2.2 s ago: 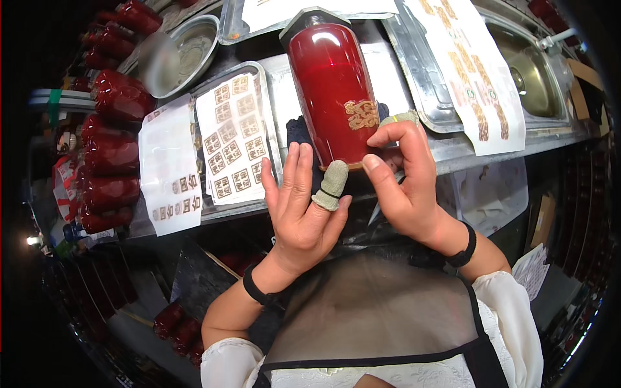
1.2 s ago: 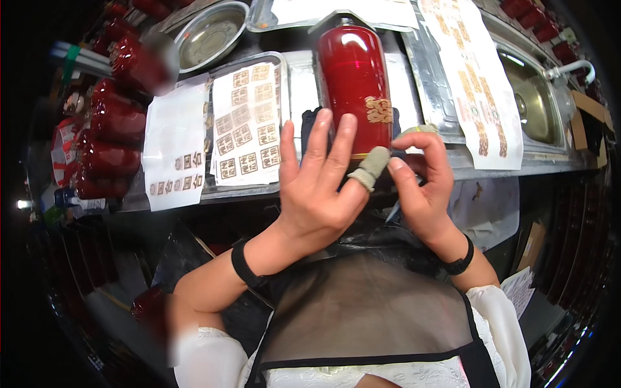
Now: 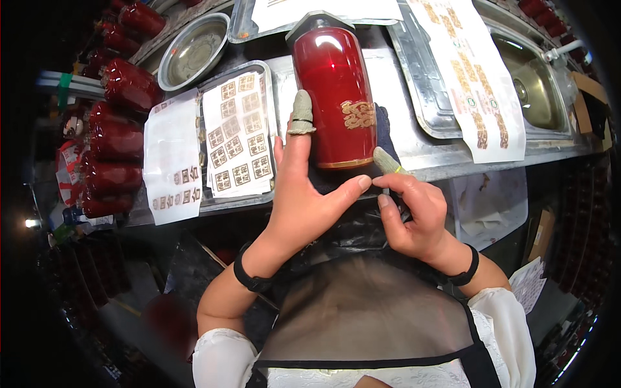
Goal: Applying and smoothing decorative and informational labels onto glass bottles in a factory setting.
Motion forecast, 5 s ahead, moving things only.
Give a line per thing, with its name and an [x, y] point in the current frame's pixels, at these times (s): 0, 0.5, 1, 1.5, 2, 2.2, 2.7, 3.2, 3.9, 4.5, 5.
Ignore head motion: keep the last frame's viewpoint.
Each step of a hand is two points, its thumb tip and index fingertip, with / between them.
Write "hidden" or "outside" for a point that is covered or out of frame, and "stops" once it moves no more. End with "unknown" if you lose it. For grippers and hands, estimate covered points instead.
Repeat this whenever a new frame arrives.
dark blue-grey squeegee: hidden hidden hidden hidden hidden hidden [387, 216] [385, 212] [395, 208] [382, 228] [370, 245]
left hand: [358, 172]/[318, 111] [356, 171]/[317, 109] [355, 179]/[314, 109] [341, 166]/[321, 109] [340, 163]/[320, 110] [342, 162]/[323, 110] [339, 162]/[319, 110] [341, 162]/[322, 110] [343, 162]/[322, 111] [346, 166]/[324, 112] [346, 166]/[323, 111]
right hand: [386, 197]/[381, 181] [384, 198]/[379, 182] [384, 200]/[379, 183] [381, 201]/[378, 184] [375, 206]/[368, 189] [366, 210]/[355, 192] [377, 166]/[383, 145] [362, 162]/[378, 140] [368, 158]/[377, 143] [366, 189]/[362, 161] [366, 190]/[362, 162]

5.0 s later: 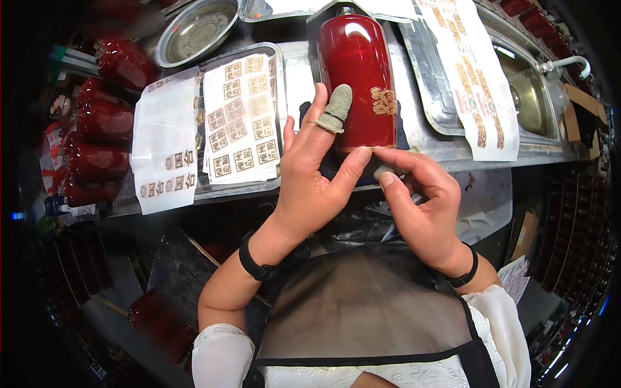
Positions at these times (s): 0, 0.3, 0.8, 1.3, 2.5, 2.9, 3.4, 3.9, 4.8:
dark blue-grey squeegee: [390, 232] [390, 232] [398, 233] [402, 239] [395, 200] [400, 199] [396, 198] [395, 200] [399, 199]
right hand: [387, 177]/[384, 148] [387, 178]/[385, 148] [390, 178]/[384, 148] [382, 187]/[371, 162] [380, 144]/[396, 134] [384, 144]/[398, 133] [380, 145]/[396, 133] [378, 147]/[395, 137] [388, 147]/[395, 137]

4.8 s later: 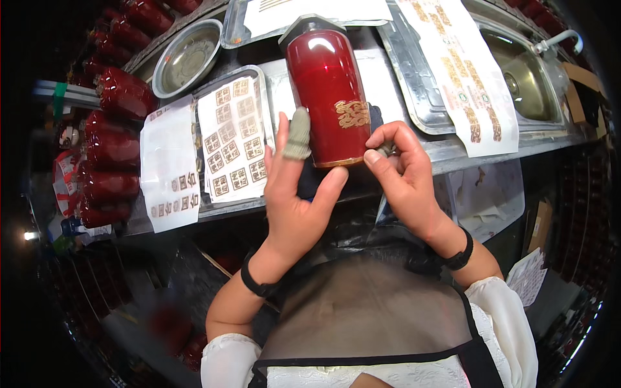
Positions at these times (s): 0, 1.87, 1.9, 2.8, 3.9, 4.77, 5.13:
red glass bottle with gold decals: [328, 95] [327, 83] [329, 81] [325, 94] [325, 94] [333, 99] [325, 89]
left hand: [338, 173]/[307, 118] [356, 155]/[351, 99] [356, 154]/[355, 98] [209, 149]/[195, 141] [196, 142]/[181, 136] [312, 53]/[308, 26] [314, 84]/[300, 74]
right hand: [365, 157]/[373, 145] [379, 194]/[376, 170] [378, 193]/[375, 170] [383, 183]/[374, 176] [403, 163]/[399, 155] [342, 83]/[359, 57] [347, 76]/[356, 56]

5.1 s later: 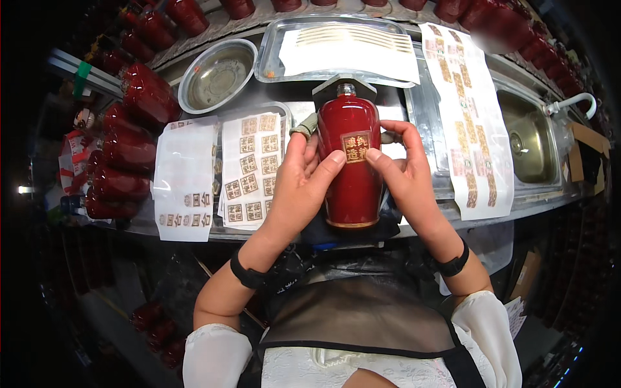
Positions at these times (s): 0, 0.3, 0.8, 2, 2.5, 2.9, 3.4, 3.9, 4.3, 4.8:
dark blue-grey squeegee: hidden hidden hidden hidden hidden hidden hidden hidden [407, 191] [395, 145]
right hand: [371, 149]/[382, 124] [366, 149]/[385, 124] [368, 144]/[388, 122] [367, 147]/[386, 123] [370, 146]/[386, 122] [369, 149]/[387, 122] [370, 148]/[387, 122] [370, 149]/[386, 123] [400, 132]/[399, 123] [390, 150]/[401, 119]

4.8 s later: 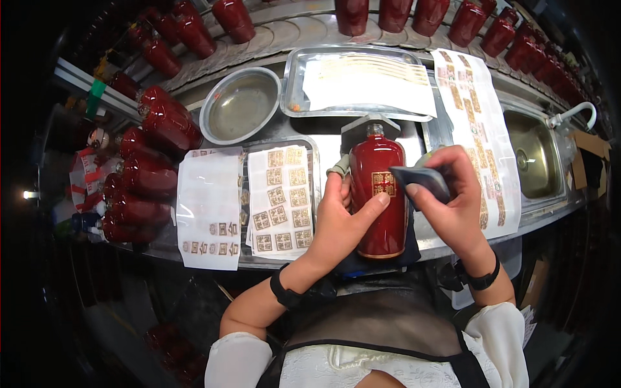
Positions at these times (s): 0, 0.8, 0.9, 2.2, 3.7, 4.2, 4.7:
red glass bottle with gold decals: [378, 194] [379, 192] [382, 189] [378, 192] [384, 188] [403, 168] [316, 253]
square gold character label: [384, 184] [389, 183] [389, 183] [383, 181] [387, 178] [398, 151] [309, 298]
dark blue-grey squeegee: [420, 181] [379, 173] [367, 219] [423, 189] [423, 206] [381, 224] [335, 240]
left hand: [383, 195]/[362, 177] [356, 191]/[357, 164] [355, 190]/[359, 166] [377, 216]/[376, 177] [367, 150]/[356, 142] [393, 105]/[369, 100] [241, 304]/[232, 297]
right hand: [416, 186]/[426, 157] [390, 193]/[385, 181] [385, 226]/[376, 218] [423, 181]/[433, 175] [426, 200]/[428, 188] [395, 231]/[414, 178] [361, 274]/[324, 247]

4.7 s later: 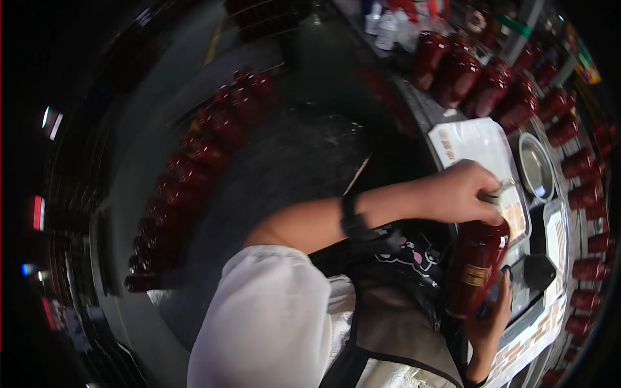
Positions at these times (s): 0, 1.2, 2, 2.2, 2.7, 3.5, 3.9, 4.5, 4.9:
red glass bottle with gold decals: [477, 264] [154, 281] [166, 248] hidden hidden hidden hidden hidden hidden
plain red glass bottle: [517, 105] [517, 105] [517, 105] [517, 105] [518, 100] [537, 112] [522, 254] [494, 297] [498, 301]
dark blue-grey squeegee: [506, 276] hidden [452, 302] [461, 309] hidden hidden hidden hidden hidden
left hand: [489, 223]/[479, 209] [138, 274]/[137, 278] [131, 207]/[132, 207] [229, 122]/[236, 118] [544, 100]/[535, 73] [560, 119]/[552, 86] [586, 243]/[579, 233] [537, 303]/[531, 279] [534, 300]/[532, 269]
right hand: [467, 306]/[503, 271] [462, 265]/[466, 238] [438, 306]/[457, 282] [447, 307]/[467, 285] [492, 327]/[504, 316] [487, 344]/[499, 336] [495, 317]/[543, 306] [476, 324]/[517, 320] [483, 320]/[520, 313]

